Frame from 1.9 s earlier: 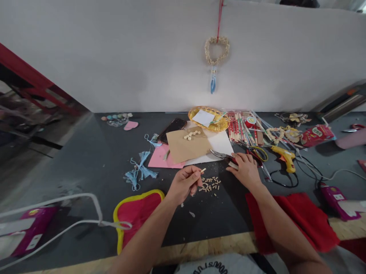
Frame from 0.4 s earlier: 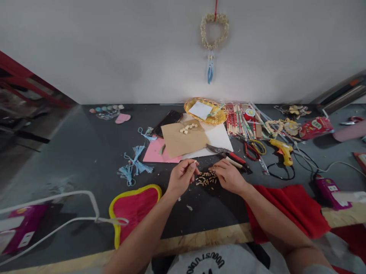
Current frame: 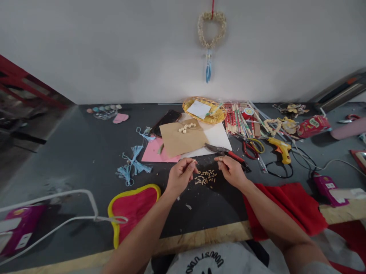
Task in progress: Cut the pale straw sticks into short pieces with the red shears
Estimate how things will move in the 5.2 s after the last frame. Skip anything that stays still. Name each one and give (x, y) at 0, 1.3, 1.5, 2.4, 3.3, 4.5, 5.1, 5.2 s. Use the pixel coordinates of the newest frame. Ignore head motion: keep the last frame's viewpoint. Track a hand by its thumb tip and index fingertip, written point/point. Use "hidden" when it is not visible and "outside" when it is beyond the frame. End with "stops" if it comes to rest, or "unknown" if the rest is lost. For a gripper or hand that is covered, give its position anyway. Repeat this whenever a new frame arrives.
short pale straw stick: (196, 162) (195, 161) (196, 161) (195, 162) (199, 166) (208, 174) stops
left hand: (195, 162)/(196, 165) (196, 162)/(196, 164) (195, 162)/(196, 164) (196, 163)/(197, 164) (199, 166)/(201, 164) (209, 174)/(207, 181) (210, 174)/(208, 181) (210, 174)/(209, 179)
right hand: (220, 163)/(214, 160) (217, 167)/(209, 167) (218, 166)/(213, 166) (212, 173)/(209, 175) (214, 168)/(210, 167) (210, 174)/(209, 172) stops

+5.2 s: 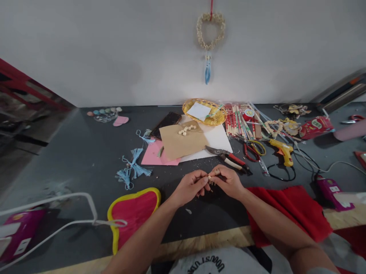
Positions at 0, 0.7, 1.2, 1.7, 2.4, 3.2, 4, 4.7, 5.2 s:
red-handled shears: (226, 156) (226, 156) (226, 156) (226, 156) (225, 156) (244, 147) (216, 164) (214, 165) (214, 169)
short pale straw stick: (209, 177) (209, 177) (209, 177) (209, 177) (201, 168) (197, 164) (191, 162) (192, 166) (194, 171)
left hand: (210, 178)/(209, 183) (209, 177)/(207, 181) (209, 178)/(207, 182) (208, 179)/(208, 183) (202, 169)/(201, 173) (198, 166)/(198, 169) (192, 163)/(193, 165) (197, 167)/(196, 171) (198, 172)/(199, 178)
right hand: (210, 178)/(209, 178) (211, 177)/(210, 177) (211, 177)/(210, 177) (211, 177)/(210, 177) (227, 163)/(220, 162) (235, 159)/(238, 158) (225, 174)/(217, 168) (221, 173)/(214, 168) (219, 174)/(213, 161)

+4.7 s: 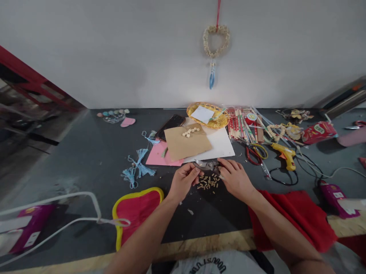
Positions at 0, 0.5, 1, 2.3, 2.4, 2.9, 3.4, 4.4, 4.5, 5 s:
short pale straw stick: (196, 167) (197, 172) (196, 173) (200, 173) (200, 173) (199, 174) (198, 167) (199, 174) stops
left hand: (200, 168)/(199, 172) (201, 172)/(201, 178) (202, 174)/(200, 180) (203, 173)/(201, 180) (203, 173)/(200, 180) (204, 179)/(202, 184) (202, 169)/(199, 174) (202, 177)/(200, 181) (201, 179)/(201, 183) (199, 180)/(199, 184)
right hand: (223, 175)/(217, 170) (222, 176)/(215, 163) (224, 176)/(214, 163) (224, 174)/(216, 161) (224, 175)/(215, 162) (226, 178)/(214, 164) (223, 173)/(215, 161) (225, 176)/(214, 163) stops

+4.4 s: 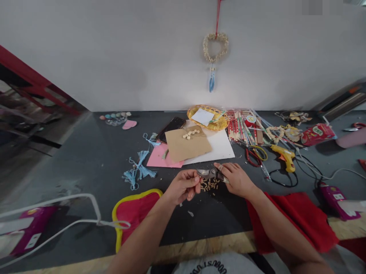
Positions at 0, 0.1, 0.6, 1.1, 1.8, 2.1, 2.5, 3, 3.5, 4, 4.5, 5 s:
red-handled shears: (217, 174) (216, 175) (216, 175) (216, 177) (216, 173) (216, 174) (216, 176) (217, 177) (228, 160) stops
short pale straw stick: (199, 176) (199, 177) (198, 177) (199, 178) (198, 173) (198, 174) (197, 175) (199, 181) (204, 176) (209, 181) (211, 183) (198, 166)
left hand: (202, 178)/(200, 182) (201, 181)/(201, 185) (199, 182)/(199, 185) (199, 183)/(199, 188) (202, 173)/(197, 179) (202, 176)/(199, 181) (200, 177)/(199, 182) (198, 186)/(199, 189) (204, 177)/(202, 180) (209, 184)/(208, 187) (211, 185)/(208, 191) (199, 167)/(198, 170)
right hand: (225, 178)/(214, 164) (225, 179)/(213, 165) (225, 181)/(212, 165) (224, 182)/(212, 167) (225, 178)/(215, 163) (225, 179)/(214, 164) (223, 180)/(213, 167) (224, 177)/(215, 164) (226, 166)/(229, 155) (211, 182)/(213, 186) (214, 182)/(215, 188) (220, 174)/(214, 177)

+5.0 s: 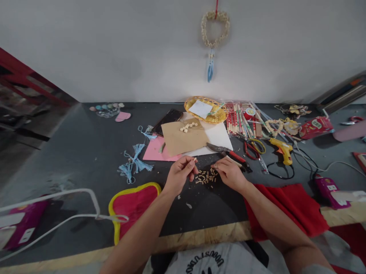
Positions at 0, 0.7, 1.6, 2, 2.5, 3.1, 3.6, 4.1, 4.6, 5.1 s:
short pale straw stick: (196, 160) (194, 159) (198, 162) (208, 170) (208, 173) stops
left hand: (197, 161)/(196, 163) (196, 159)/(195, 162) (200, 163)/(199, 165) (209, 170)/(208, 173) (209, 173)/(207, 178) (210, 176)/(208, 182) (211, 175)/(208, 181) (209, 176)/(209, 179) stops
right hand: (218, 168)/(212, 170) (219, 166)/(214, 168) (210, 170)/(207, 173) (212, 170)/(209, 174) (212, 172)/(210, 171) (211, 176)/(210, 178) (211, 176)/(209, 176) (213, 173)/(211, 176) stops

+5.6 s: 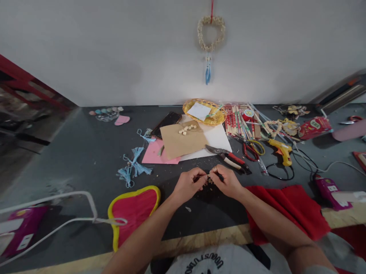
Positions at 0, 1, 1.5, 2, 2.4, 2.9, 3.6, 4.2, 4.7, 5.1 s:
red-handled shears: (226, 155) (225, 154) (228, 153) (218, 160) (212, 161) (212, 163) (211, 168) (211, 170) (210, 167) (211, 167)
short pale straw stick: (208, 175) (195, 162) (194, 161) (189, 159) (186, 159) (189, 161) (191, 167) stops
left hand: (207, 177)/(206, 180) (196, 163)/(193, 168) (195, 162)/(193, 167) (189, 161)/(189, 164) (185, 161)/(186, 163) (191, 164)/(191, 166) (194, 168)/(194, 174) (196, 172)/(192, 177) (193, 168)/(192, 175) (195, 168)/(196, 171)
right hand: (212, 174)/(212, 178) (225, 164)/(229, 160) (227, 165)/(227, 157) (225, 175)/(215, 164) (225, 176)/(215, 168) (225, 177)/(214, 169) (218, 175)/(211, 159) (221, 174)/(210, 161) stops

